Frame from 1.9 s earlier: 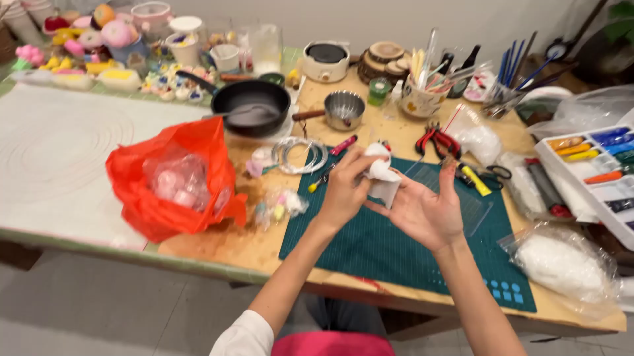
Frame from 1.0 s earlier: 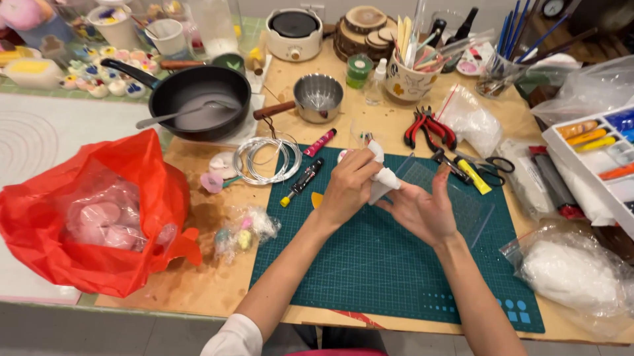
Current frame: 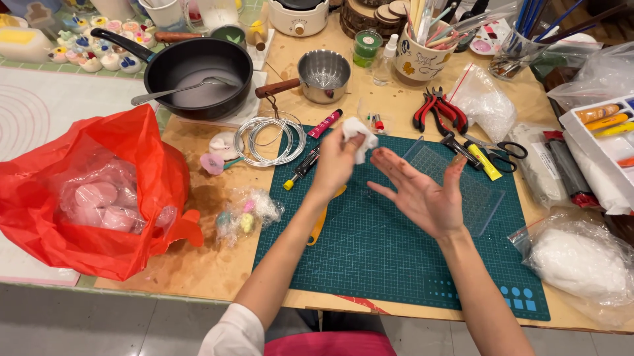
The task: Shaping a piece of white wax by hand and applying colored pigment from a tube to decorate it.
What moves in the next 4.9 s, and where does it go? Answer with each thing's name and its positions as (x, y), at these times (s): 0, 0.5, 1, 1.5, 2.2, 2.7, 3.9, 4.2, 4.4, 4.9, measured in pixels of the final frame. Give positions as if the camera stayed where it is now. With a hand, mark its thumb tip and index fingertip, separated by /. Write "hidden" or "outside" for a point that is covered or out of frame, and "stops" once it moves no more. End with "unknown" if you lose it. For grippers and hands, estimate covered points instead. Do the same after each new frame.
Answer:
crumpled white wet wipe: (359, 136) (371, 150) (382, 148) (389, 153) (405, 181) (410, 180) (424, 176) (403, 180) (397, 186) hidden
left hand: (358, 143)/(368, 132) (374, 144)/(382, 143) (382, 149)/(388, 147) (377, 147)/(382, 143) (417, 186)/(422, 181) (405, 169)/(415, 167) (413, 184)/(416, 175) (402, 172)/(399, 166) (401, 170)/(394, 168) (405, 261)/(409, 222)
right hand: (463, 160)/(377, 153) (422, 181)/(383, 154) (457, 169)/(380, 154) (460, 159)/(382, 157) (399, 186)/(385, 177) (403, 177)/(415, 173) (435, 161)/(427, 160) (410, 173)/(402, 158) (416, 171)/(388, 164) (400, 250)/(397, 258)

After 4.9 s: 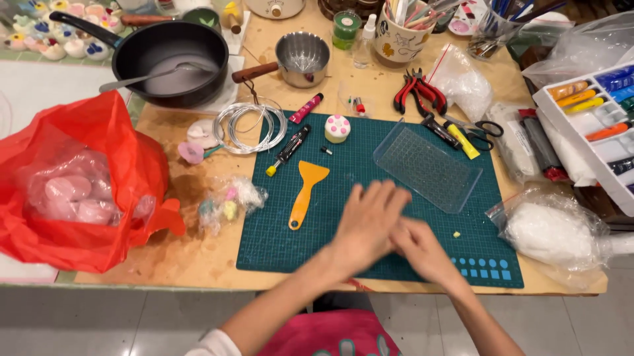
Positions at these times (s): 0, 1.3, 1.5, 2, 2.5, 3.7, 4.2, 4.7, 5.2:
crumpled white wet wipe: hidden (536, 344) (532, 339) (575, 355) (547, 338) (555, 338) (541, 320) (560, 333) (536, 314)
left hand: (396, 235)/(401, 197) (456, 338)/(522, 274) (513, 341)/(555, 299) outside/(564, 314) outside/(552, 310) (545, 333)/(559, 326) (536, 314)/(542, 309) (567, 340)/(560, 331) (533, 297)/(534, 309)
right hand: (391, 226)/(387, 234) outside/(549, 310) (515, 346)/(513, 312) (578, 350)/(558, 345) (578, 328)/(555, 329) (615, 350)/(512, 311) outside/(517, 301) (535, 307)/(519, 328) (533, 315)/(506, 340)

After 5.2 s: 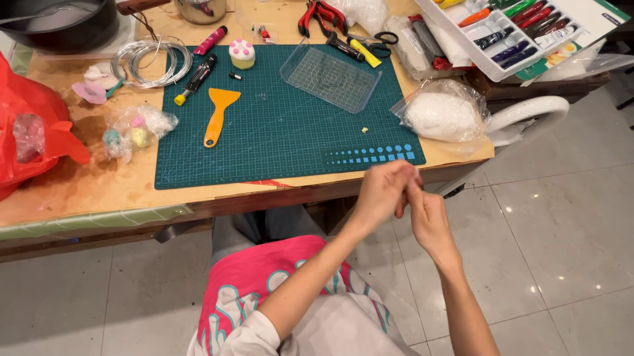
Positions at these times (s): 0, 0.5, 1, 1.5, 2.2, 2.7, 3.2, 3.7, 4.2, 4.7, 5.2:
crumpled white wet wipe: (414, 173) (412, 176) (394, 171) (432, 175) (421, 166) (437, 166) (432, 166) (430, 167) (410, 179) (283, 183) (126, 188)
left hand: (408, 159)/(414, 172) (415, 175)/(422, 178) (398, 153)/(395, 150) (412, 173)/(425, 171) (367, 159)/(422, 156) (376, 163)/(417, 168) (392, 170)/(418, 168) (358, 151)/(392, 165) (349, 139)/(363, 168) (380, 175)/(389, 178) (134, 200)/(130, 189)
right hand: (417, 180)/(404, 210) (413, 187)/(418, 205) (398, 193)/(410, 169) (428, 174)/(426, 166) (415, 163)/(414, 154) (442, 154)/(429, 155) (424, 158)/(420, 165) (446, 153)/(425, 148) (427, 152)/(414, 161) (390, 155)/(380, 161) (236, 160)/(188, 187)

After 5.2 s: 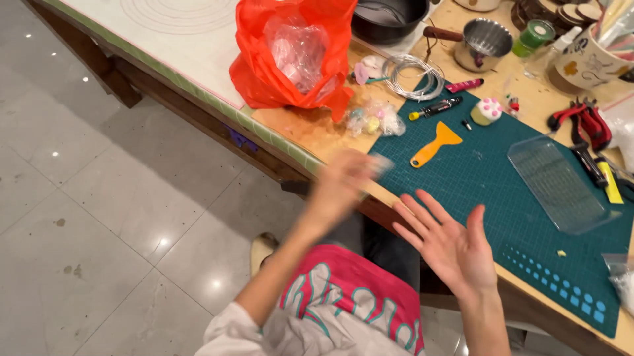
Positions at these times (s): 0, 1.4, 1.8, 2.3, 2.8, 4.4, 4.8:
left hand: (375, 176)/(380, 168) outside outside outside outside outside unknown
right hand: (486, 202)/(417, 192) outside outside outside outside outside outside

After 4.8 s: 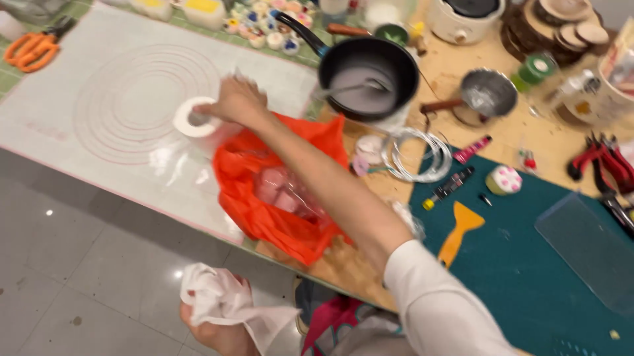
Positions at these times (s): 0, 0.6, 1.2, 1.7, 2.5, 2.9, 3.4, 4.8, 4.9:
toilet paper roll: (198, 121) (57, 178) stops
piece of white toilet paper: (295, 213) (342, 202) (410, 94) (429, 112) (411, 120) (418, 119) (440, 108) (402, 124) (397, 115)
right hand: (201, 116)/(228, 97) (329, 213)/(314, 197) (412, 107)/(405, 95) (437, 108)/(430, 99) (422, 115)/(388, 124) (415, 121)/(404, 120) (459, 100)/(435, 109) (451, 111)/(398, 105) (453, 116)/(408, 105)

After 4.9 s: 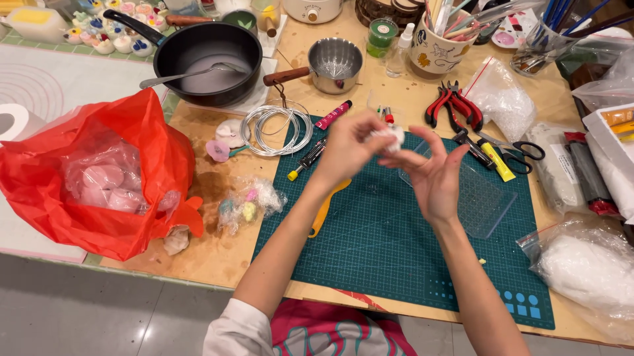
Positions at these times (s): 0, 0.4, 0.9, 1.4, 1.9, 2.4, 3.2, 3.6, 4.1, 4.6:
piece of white toilet paper: (389, 137) (407, 149) (392, 138) (388, 140) (281, 115) hidden hidden (223, 173) stops
left hand: (393, 146)/(389, 140) (405, 150)/(405, 139) (402, 144)/(403, 142) (393, 140)/(393, 138) (253, 103)/(276, 106) (235, 183)/(223, 172) (256, 136)/(250, 136) (369, 44)/(370, 44) (434, 65)/(445, 60) (413, 142)/(415, 134)
right hand: (463, 153)/(415, 126) (475, 140)/(418, 155) (475, 145)/(422, 159) (449, 160)/(404, 162) (442, 158)/(407, 172) (428, 161)/(398, 178) (386, 171)/(376, 166) (392, 170)/(381, 163) (403, 164)/(392, 164) (428, 152)/(428, 140)

